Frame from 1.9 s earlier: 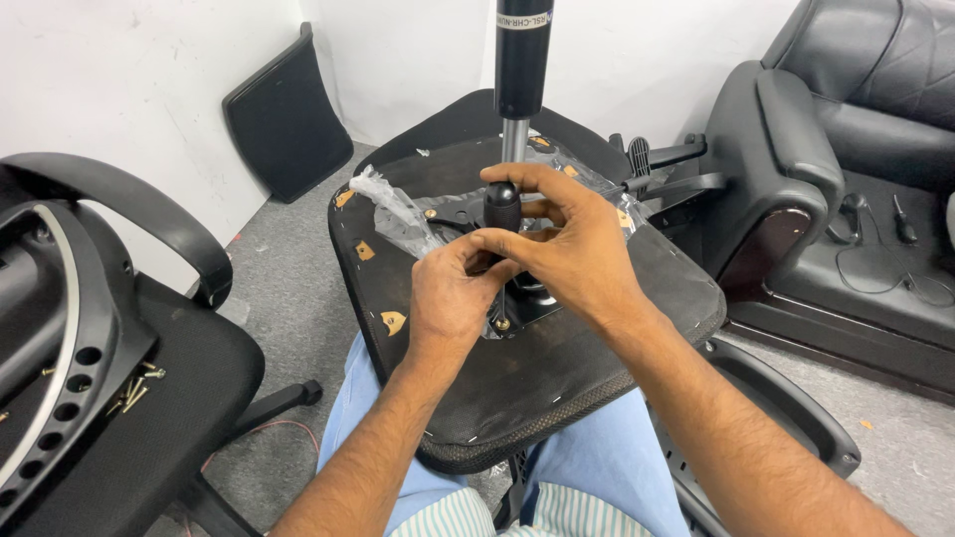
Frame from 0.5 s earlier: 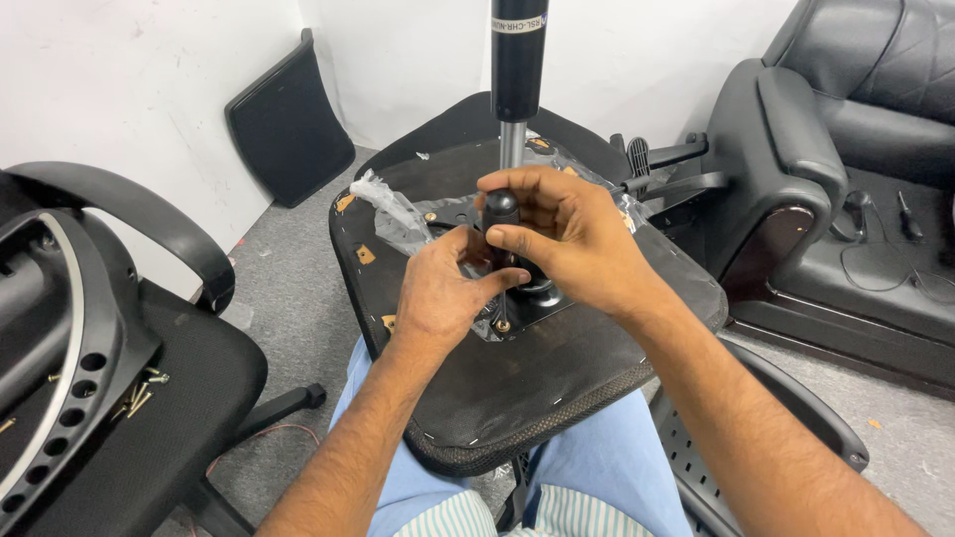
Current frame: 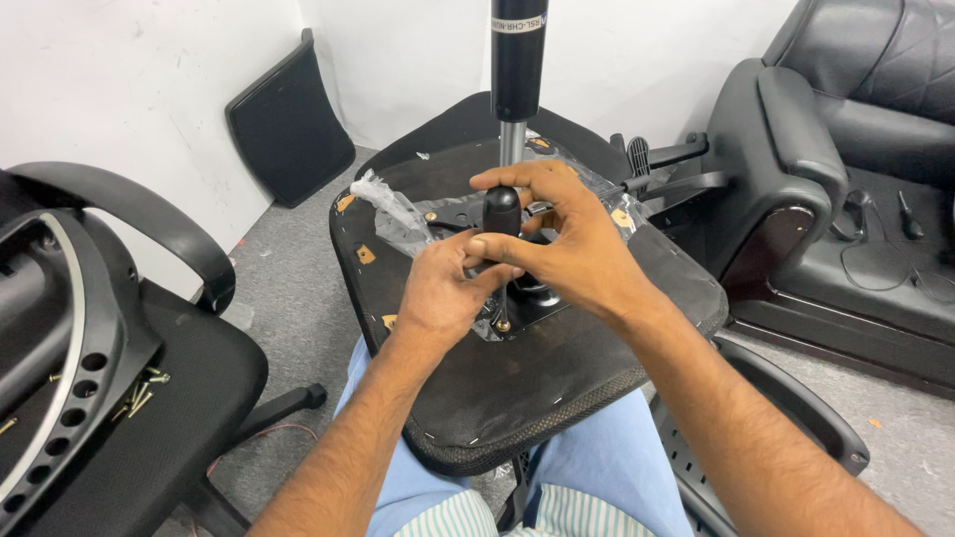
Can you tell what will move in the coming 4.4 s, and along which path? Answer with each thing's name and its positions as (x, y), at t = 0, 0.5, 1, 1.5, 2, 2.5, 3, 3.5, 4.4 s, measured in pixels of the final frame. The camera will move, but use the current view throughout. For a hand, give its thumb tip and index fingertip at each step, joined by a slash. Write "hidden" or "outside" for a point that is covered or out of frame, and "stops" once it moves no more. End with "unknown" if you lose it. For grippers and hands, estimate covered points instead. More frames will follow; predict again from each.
right hand: (477, 248)/(480, 189) (495, 227)/(499, 182) (516, 232)/(494, 181) (490, 229)/(513, 183) (488, 224)/(510, 186) (482, 225)/(500, 195) (493, 227)/(482, 179) (491, 225)/(494, 179) (505, 235)/(491, 180)

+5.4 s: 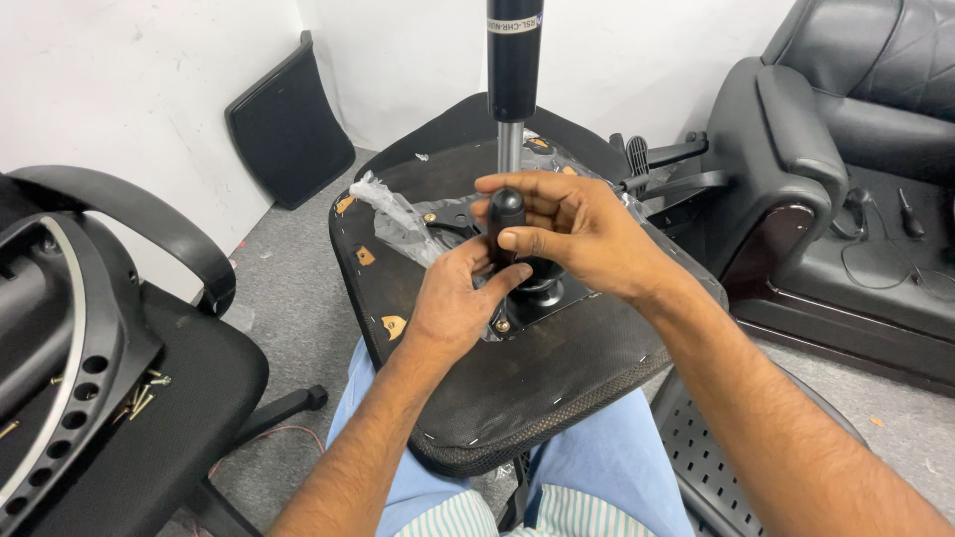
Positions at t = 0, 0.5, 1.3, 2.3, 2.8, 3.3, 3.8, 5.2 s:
black-handled screwdriver: (506, 222) (506, 218) (515, 215) (524, 213) (505, 220) stops
left hand: (527, 270)/(518, 252) (529, 263)/(508, 242) (535, 264)/(518, 244) (526, 263)/(525, 241) (536, 274)/(493, 257) (532, 270)/(491, 261) (533, 270)/(497, 259) (518, 267)/(517, 250)
right hand: (507, 235)/(485, 184) (482, 233)/(497, 188) (482, 233)/(498, 182) (503, 223)/(521, 183) (508, 233)/(483, 184) (483, 234)/(505, 196) (483, 234)/(511, 201) (489, 232)/(503, 180)

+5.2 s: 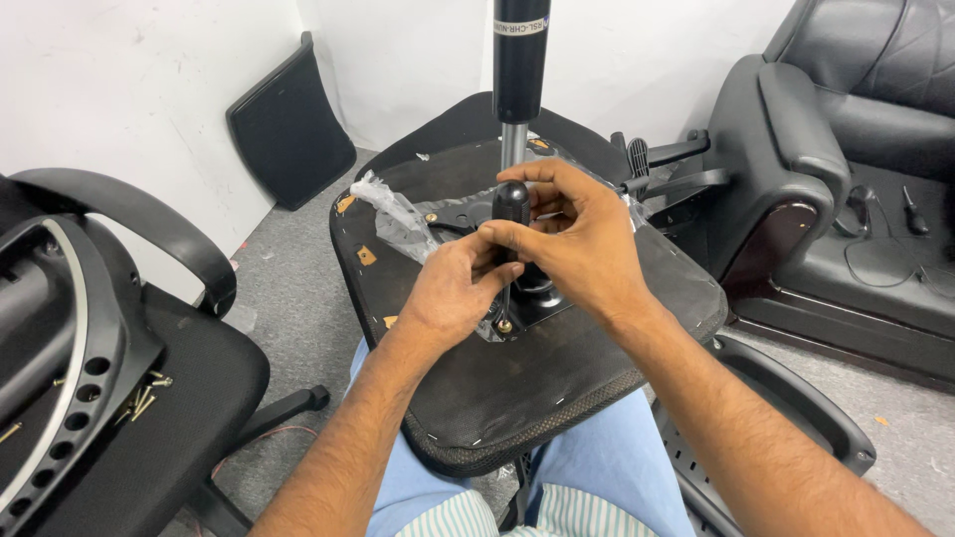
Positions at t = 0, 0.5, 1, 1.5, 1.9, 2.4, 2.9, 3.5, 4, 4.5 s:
left hand: (519, 267)/(517, 251) (521, 264)/(514, 251) (527, 264)/(516, 244) (534, 265)/(522, 247) (531, 269)/(519, 256) (536, 270)/(510, 253) (519, 263)/(505, 244) (526, 258)/(526, 243) (537, 259)/(523, 246) (529, 269)/(528, 248)
right hand: (490, 233)/(503, 181) (494, 232)/(490, 179) (497, 229)/(491, 175) (502, 226)/(511, 181) (510, 234)/(494, 180) (491, 233)/(499, 186) (493, 227)/(487, 171) (513, 227)/(495, 173) (501, 228)/(509, 179) (518, 235)/(497, 170)

